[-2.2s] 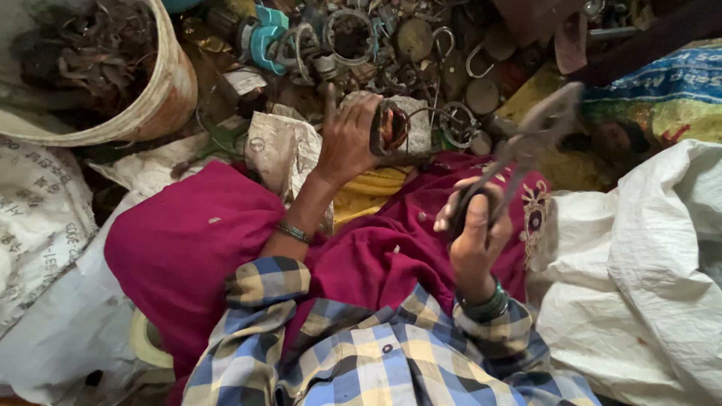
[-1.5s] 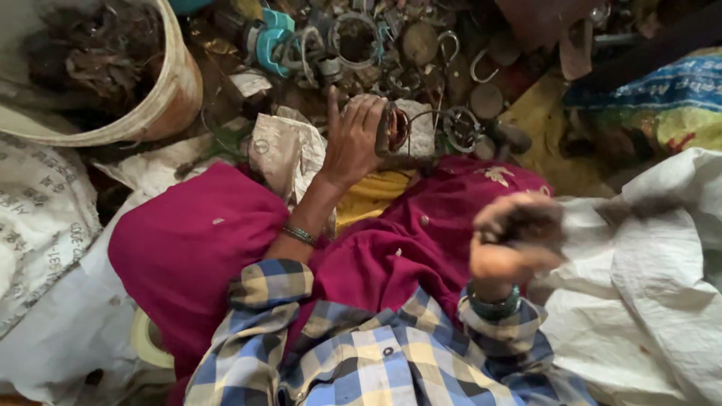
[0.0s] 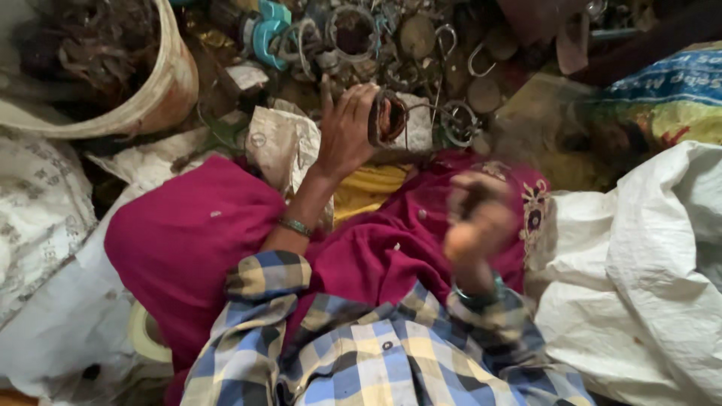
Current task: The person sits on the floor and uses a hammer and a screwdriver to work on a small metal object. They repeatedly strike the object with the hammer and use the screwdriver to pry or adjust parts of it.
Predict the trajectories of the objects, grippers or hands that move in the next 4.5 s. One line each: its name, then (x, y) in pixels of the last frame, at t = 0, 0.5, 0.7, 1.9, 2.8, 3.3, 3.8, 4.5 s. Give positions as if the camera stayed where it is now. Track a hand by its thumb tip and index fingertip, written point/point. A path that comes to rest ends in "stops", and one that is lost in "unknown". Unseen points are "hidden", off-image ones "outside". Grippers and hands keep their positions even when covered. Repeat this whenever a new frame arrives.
small metal motor part with copper windings: (382, 118) (385, 120) (387, 119) (368, 125) (393, 138) (364, 120) (360, 114) (374, 124)
long metal pliers: (505, 160) (491, 158) (590, 292) (388, 161) (385, 162) (384, 163) (409, 144) (478, 159)
left hand: (393, 125)/(373, 90) (401, 134)/(378, 90) (406, 146)/(379, 90) (348, 98)/(363, 104) (393, 169)/(402, 98) (366, 145)/(352, 90) (372, 143)/(342, 89) (379, 142)/(363, 101)
right hand: (493, 208)/(467, 187) (467, 200)/(471, 183) (485, 209)/(469, 187) (374, 172)/(406, 131) (407, 137)/(404, 129) (378, 191)/(403, 157) (412, 161)/(405, 172) (459, 194)/(448, 157)

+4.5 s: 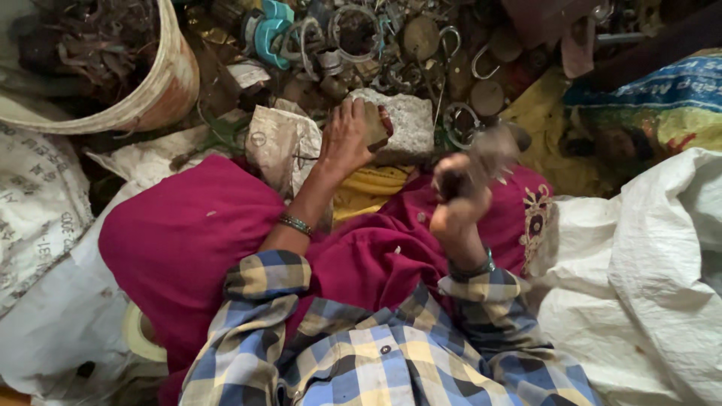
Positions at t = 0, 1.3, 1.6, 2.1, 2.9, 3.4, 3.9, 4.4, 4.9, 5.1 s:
small metal motor part with copper windings: (373, 125) (376, 124) (373, 117) (374, 122) (374, 120) (368, 113) (362, 113) (368, 148) (376, 160) (377, 159)
long metal pliers: (478, 164) (555, 233) (421, 91) (407, 116) (509, 86) (407, 110) (390, 127) stops
left hand: (379, 143)/(362, 103) (375, 150)/(361, 99) (370, 145)/(359, 95) (366, 143)/(358, 91) (371, 141)/(362, 95) (363, 138)/(354, 89) (338, 98)/(357, 91) (346, 115)/(377, 124) (369, 138)/(387, 128) (358, 193)/(368, 131)
right hand: (459, 199)/(448, 161) (448, 156)/(428, 151) (434, 135)/(425, 146) (415, 135)/(406, 152) (522, 134)/(482, 119) (419, 143)/(415, 164) (419, 140)/(422, 138) (399, 147)/(404, 125) (399, 154)/(404, 140) (387, 176)/(405, 136)

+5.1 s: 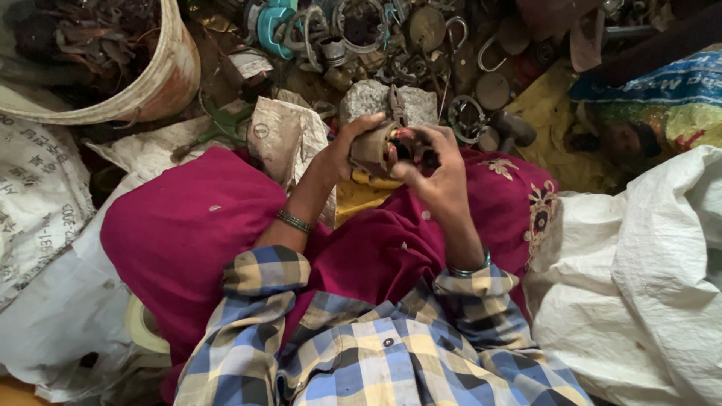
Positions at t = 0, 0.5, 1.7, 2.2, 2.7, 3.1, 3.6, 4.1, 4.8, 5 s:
small metal motor part with copper windings: (381, 151) (380, 149) (371, 105) (373, 105) (370, 106) (370, 104) (376, 109) (378, 109) (371, 106) (372, 107)
long metal pliers: (397, 113) (397, 113) (407, 125) (449, 107) (448, 102) (449, 104) (445, 102) (453, 100) (447, 106) (447, 106)
left hand: (361, 185)/(373, 123) (374, 119)/(397, 128) (374, 131)/(363, 75) (379, 136)/(354, 75) (377, 138)/(359, 74) (372, 140)/(351, 71) (384, 143)/(357, 80) (376, 135)/(367, 85) (374, 134)/(363, 78) (368, 134)/(368, 77)
right hand: (391, 168)/(410, 128) (383, 179)/(411, 124) (397, 163)/(426, 142) (435, 133)/(443, 124) (442, 129)/(457, 123) (440, 129)/(458, 123) (436, 129)/(451, 128) (447, 130)/(462, 124) (553, 157)/(541, 157) (553, 150)/(545, 150)

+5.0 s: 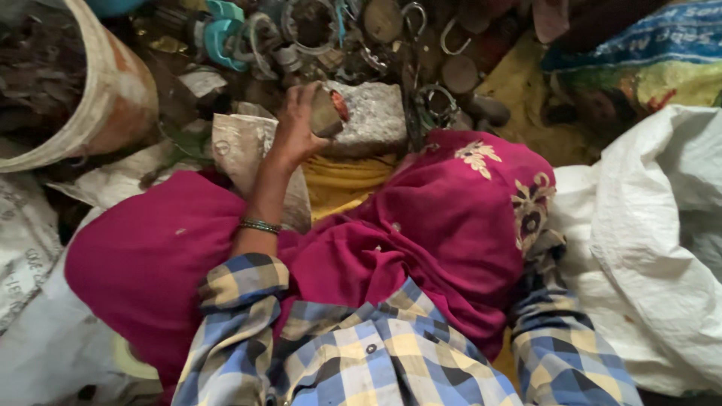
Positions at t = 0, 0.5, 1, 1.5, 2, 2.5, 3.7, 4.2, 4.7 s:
small metal motor part with copper windings: (327, 112) (326, 113) (328, 110) (325, 121) (324, 120) (327, 118) (337, 125) (335, 120) (345, 124)
heavy steel hammer: (489, 111) (485, 108) (591, 51) (642, 180) (385, 136) (445, 119) (468, 96) (518, 90) (402, 142)
left hand: (329, 140)/(317, 82) (325, 142)/(314, 80) (330, 138)/(311, 80) (325, 153)/(317, 90) (331, 148)/(312, 88) (329, 147)/(313, 89) (332, 151)/(323, 100) (343, 149)/(319, 93) (339, 149)/(332, 98)
right hand: (521, 131)/(514, 131) (524, 116)/(530, 114) (551, 102)/(570, 95) (583, 168)/(582, 142) (365, 170)/(378, 163) (397, 163)/(409, 151) (389, 155)/(403, 125) (449, 148)/(470, 127) (385, 167)/(391, 158)

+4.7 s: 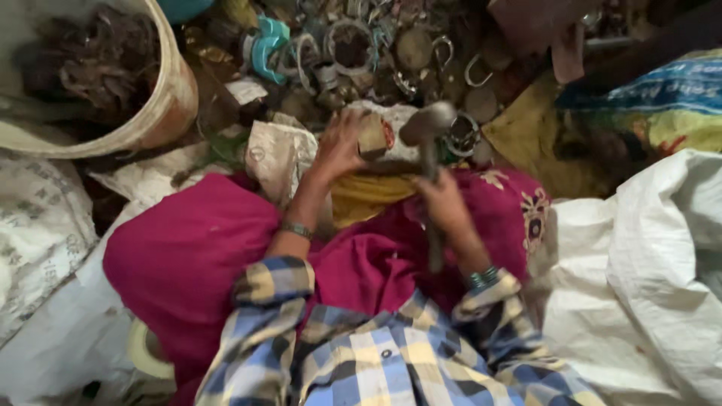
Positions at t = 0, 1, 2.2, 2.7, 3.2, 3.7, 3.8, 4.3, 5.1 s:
small metal motor part with copper windings: (375, 135) (375, 122) (387, 138) (370, 117) (378, 120) (355, 139) (356, 137) (358, 143) (339, 137)
heavy steel hammer: (429, 156) (528, 140) (542, 108) (491, 166) (541, 219) (390, 177) (389, 171) (373, 177) (372, 176)
left hand: (367, 158)/(365, 110) (385, 137)/(368, 92) (364, 146)/(395, 116) (385, 136)/(357, 84) (384, 130)/(370, 85) (347, 148)/(354, 113) (349, 150)/(352, 112) (356, 150)/(354, 119) (350, 134)/(333, 110)
right hand: (413, 177)/(418, 170) (530, 161)/(521, 157) (469, 168)/(477, 157) (428, 206)/(439, 193) (460, 233)/(485, 218) (396, 205)/(401, 189) (401, 199)/(409, 190) (384, 198)/(390, 183) (378, 193)/(388, 169)

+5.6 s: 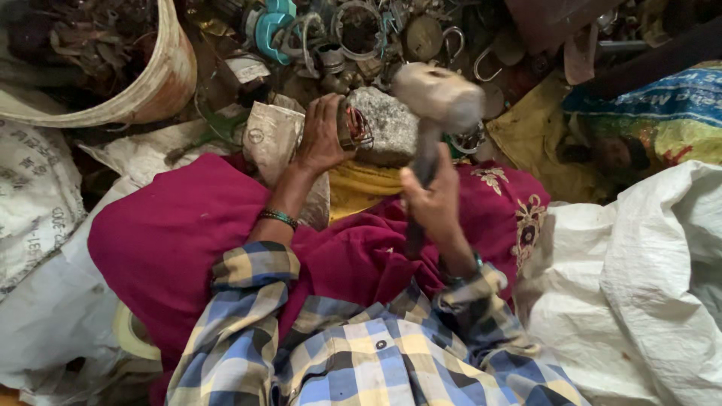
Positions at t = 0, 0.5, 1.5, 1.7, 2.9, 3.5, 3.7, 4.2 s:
small metal motor part with copper windings: (350, 125) (355, 126) (361, 125) (363, 125) (360, 125) (381, 126) (381, 129) (367, 130)
heavy steel hammer: (430, 133) (481, 136) (584, 155) stops
green-handled screwdriver: hidden hidden hidden hidden (446, 148) (448, 132) (462, 134) (452, 198)
left hand: (355, 150)/(340, 95) (363, 144)/(349, 95) (357, 150)/(357, 91) (364, 152)/(355, 92) (366, 149)/(350, 91) (393, 154)/(372, 97) (395, 151)/(375, 97) (371, 162)/(358, 95)
right hand: (406, 176)/(418, 153) (460, 155)/(457, 158) (541, 146)/(555, 137) (483, 137)/(487, 135) (469, 130)/(472, 129) (453, 139)/(462, 138) (465, 149)/(479, 148) (468, 225)/(468, 204)

